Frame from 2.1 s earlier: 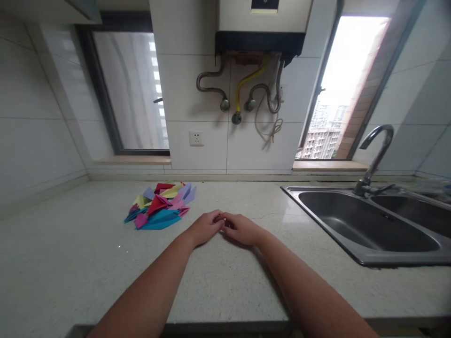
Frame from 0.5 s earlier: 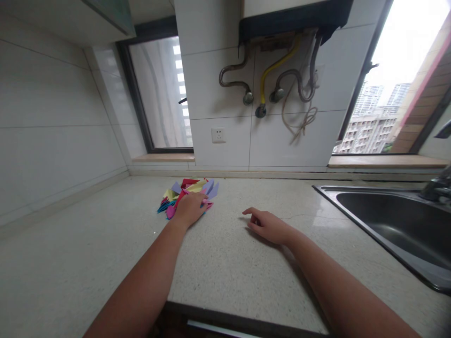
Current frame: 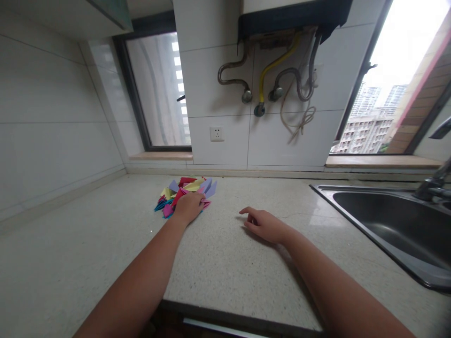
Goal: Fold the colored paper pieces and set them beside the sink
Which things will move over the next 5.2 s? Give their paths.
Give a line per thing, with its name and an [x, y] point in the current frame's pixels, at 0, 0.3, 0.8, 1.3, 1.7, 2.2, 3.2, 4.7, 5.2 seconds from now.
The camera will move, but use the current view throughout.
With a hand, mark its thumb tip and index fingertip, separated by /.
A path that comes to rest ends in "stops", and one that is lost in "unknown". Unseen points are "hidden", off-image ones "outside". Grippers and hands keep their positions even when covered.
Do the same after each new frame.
small pink folded paper: [206, 205] [208, 205] [233, 210] [241, 214] [241, 209] stops
left hand: [205, 202]/[205, 200] [206, 201]/[207, 201] [228, 206]/[230, 204] [235, 206]/[238, 206] [240, 211]/[241, 210] [239, 208]/[240, 211] [241, 211]/[239, 210] [239, 207]/[237, 207] [242, 208]/[242, 211]
right hand: [247, 225]/[240, 215] [247, 224]/[240, 213] [245, 218]/[242, 205] [242, 218]/[241, 220] [242, 213]/[242, 218] [242, 213]/[244, 218] [243, 210]/[242, 208] [246, 206]/[245, 211] [243, 209]/[243, 214]

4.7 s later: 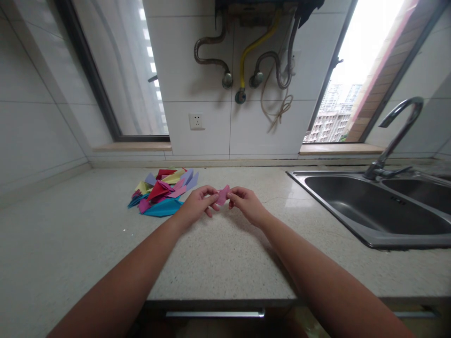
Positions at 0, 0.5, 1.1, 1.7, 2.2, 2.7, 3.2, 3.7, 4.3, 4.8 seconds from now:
small pink folded paper: [223, 195] [220, 196] [221, 200] [221, 201] [222, 205] [220, 195] stops
left hand: [220, 195]/[218, 196] [223, 196]/[223, 199] [223, 201]/[224, 204] [223, 202]/[224, 203] [225, 204]/[225, 207] [219, 198]/[218, 195] stops

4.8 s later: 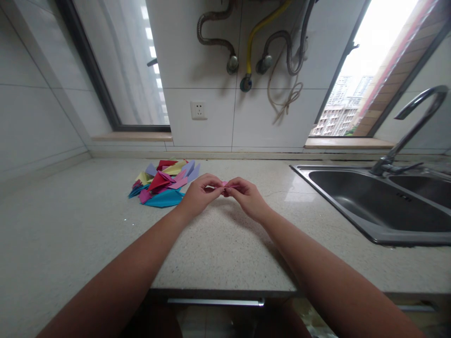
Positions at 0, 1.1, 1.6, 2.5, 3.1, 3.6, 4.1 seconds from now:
right hand: [227, 188]/[226, 188] [228, 190]/[229, 185] [232, 186]/[234, 177] [230, 189]/[233, 188] [228, 190]/[230, 187] [229, 189]/[230, 194] [230, 189]/[231, 193]

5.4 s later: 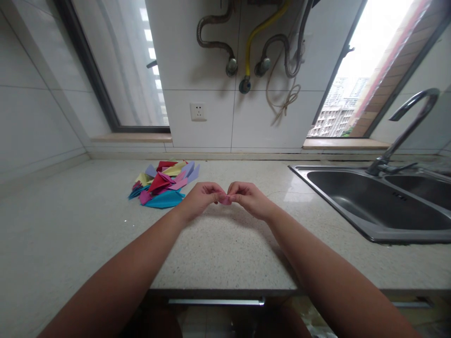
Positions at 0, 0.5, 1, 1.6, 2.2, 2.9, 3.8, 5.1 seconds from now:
small pink folded paper: [225, 199] [223, 191] [224, 187] [225, 187] [226, 184] [267, 156] [290, 164] [289, 161]
left hand: [228, 196]/[226, 199] [224, 193]/[224, 190] [222, 191]/[221, 182] [222, 189]/[222, 183] [223, 187]/[224, 186] [225, 192]/[226, 196] stops
right hand: [229, 199]/[231, 200] [230, 192]/[230, 189] [235, 187]/[233, 186] [236, 188]/[233, 186] [231, 193]/[227, 184] [267, 167]/[270, 167] [288, 174]/[291, 174] [283, 172]/[285, 171]

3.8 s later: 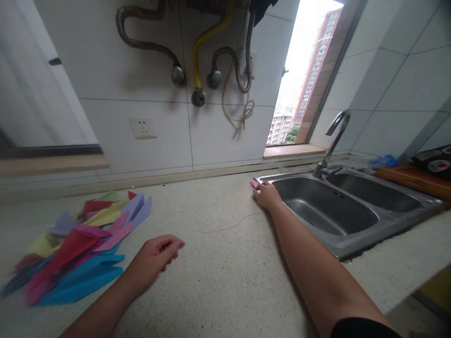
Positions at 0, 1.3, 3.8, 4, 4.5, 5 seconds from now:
right hand: [254, 191]/[256, 190] [248, 190]/[250, 187] [150, 309]/[136, 301] [205, 239]/[195, 238] [212, 227]/[206, 227] [211, 227]/[204, 228]

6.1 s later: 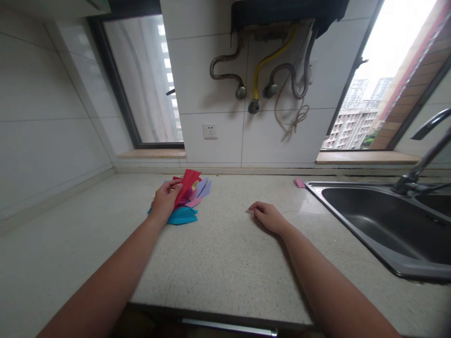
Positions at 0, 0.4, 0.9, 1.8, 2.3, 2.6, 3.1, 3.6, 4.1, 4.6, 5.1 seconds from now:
red paper airplane: [187, 184] [225, 202] [241, 206] [243, 213] [243, 212] [243, 210] [244, 213] [243, 210] [245, 209] [245, 204] [247, 204]
left hand: [183, 185]/[182, 181] [219, 200]/[220, 196] [238, 205]/[237, 201] [235, 215]/[237, 215] [235, 216]/[239, 213] [234, 212]/[237, 210] [237, 216]/[242, 213] [234, 213]/[239, 209] [234, 212]/[238, 208] [231, 206]/[232, 204] [231, 208]/[232, 203]
right hand: [256, 211]/[250, 211] [251, 208]/[245, 208] [250, 205]/[246, 203] [254, 207]/[253, 206] [250, 212]/[252, 213] [252, 210]/[253, 212] [250, 213]/[247, 213] [254, 210]/[252, 208] [258, 207]/[256, 208] [264, 206]/[259, 205] [263, 207]/[259, 201]

